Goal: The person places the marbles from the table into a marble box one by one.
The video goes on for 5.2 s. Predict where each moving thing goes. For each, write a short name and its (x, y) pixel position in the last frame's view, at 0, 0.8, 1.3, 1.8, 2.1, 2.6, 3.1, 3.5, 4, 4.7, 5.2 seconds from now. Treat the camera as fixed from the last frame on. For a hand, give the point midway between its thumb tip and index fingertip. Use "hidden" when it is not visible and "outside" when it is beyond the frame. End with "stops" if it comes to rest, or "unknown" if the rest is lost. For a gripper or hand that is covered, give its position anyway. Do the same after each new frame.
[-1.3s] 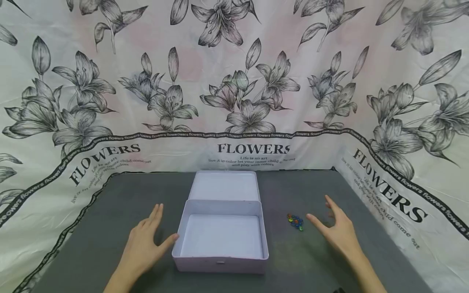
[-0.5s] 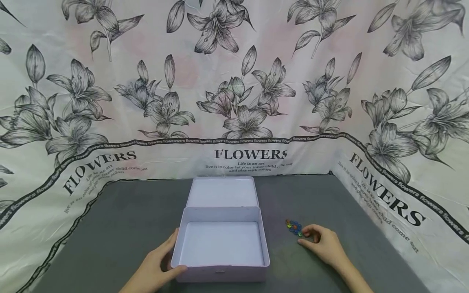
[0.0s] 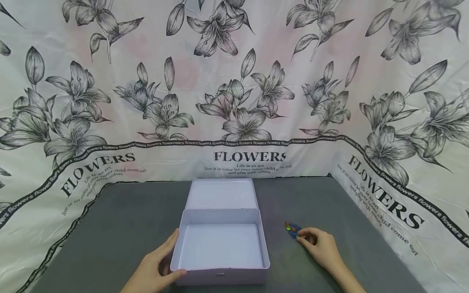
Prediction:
pale green glass marble: (298, 235) (299, 227) (279, 204) (256, 176) (235, 174) (203, 189) (189, 211) (185, 230) (199, 257) stops
right hand: (299, 236) (302, 226) (284, 206) (261, 177) (244, 175) (214, 190) (202, 212) (199, 230) (202, 229) (227, 200) (278, 192)

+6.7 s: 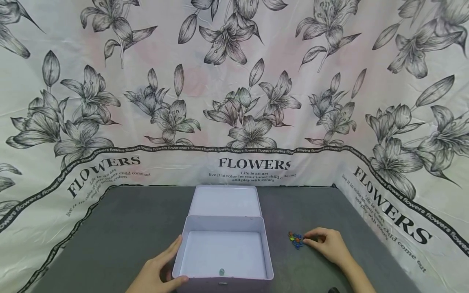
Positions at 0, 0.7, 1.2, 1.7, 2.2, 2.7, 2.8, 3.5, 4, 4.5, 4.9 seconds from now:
blue glass marble: (303, 240) (303, 227) (296, 203) (280, 194) (241, 184) (209, 191) (205, 194) (187, 231) (205, 255) stops
right hand: (306, 238) (307, 226) (301, 202) (284, 193) (248, 183) (218, 189) (215, 193) (200, 231) (199, 239) (214, 203) (249, 206)

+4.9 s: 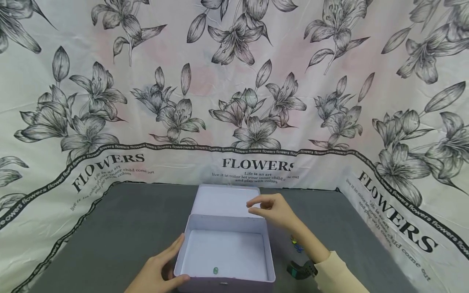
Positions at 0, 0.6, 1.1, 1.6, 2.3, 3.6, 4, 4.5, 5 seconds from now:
blue glass marble: hidden (300, 238) (298, 237) (300, 238) (297, 217) (243, 184) (220, 190) (206, 210) (202, 234)
right hand: (252, 207) (304, 219) (302, 235) (303, 238) (301, 217) (247, 185) (226, 190) (212, 210) (207, 235)

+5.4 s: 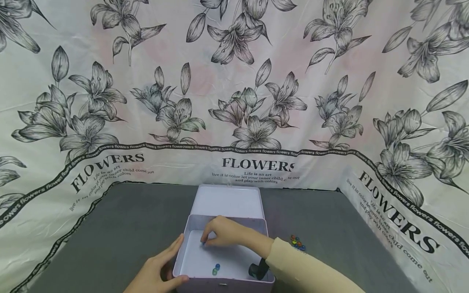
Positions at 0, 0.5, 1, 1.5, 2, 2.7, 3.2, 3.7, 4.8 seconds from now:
blue glass marble: (202, 243) (212, 275) stops
blue glass marble: hidden hidden hidden hidden (301, 243) (302, 247) (302, 245) (304, 232) (269, 206)
right hand: (208, 242) (208, 222) (263, 202) (298, 229) (304, 237) (306, 247) (306, 243) (308, 231) (273, 206)

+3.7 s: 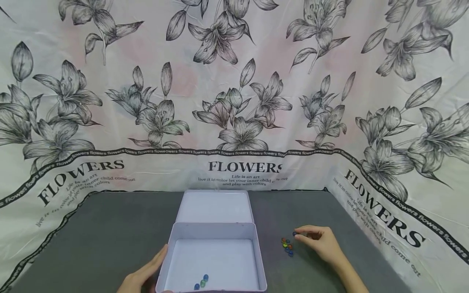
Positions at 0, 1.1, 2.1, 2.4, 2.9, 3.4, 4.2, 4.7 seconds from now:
blue glass marble: (295, 234) (258, 208) (197, 212) (189, 230) (190, 261) (193, 280) stops
right hand: (299, 232) (262, 208) (205, 211) (197, 230) (195, 257) (196, 240) (272, 224) (290, 243)

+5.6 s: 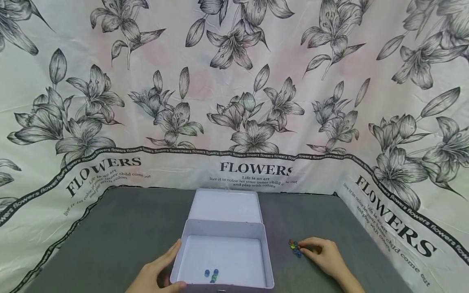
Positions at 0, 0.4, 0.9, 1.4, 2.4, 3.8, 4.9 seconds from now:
red glass marble: (298, 247) (297, 244) (296, 215) (272, 201) (209, 207) (217, 268) (217, 268)
right hand: (301, 247) (301, 242) (299, 214) (274, 201) (214, 206) (207, 234) (296, 229)

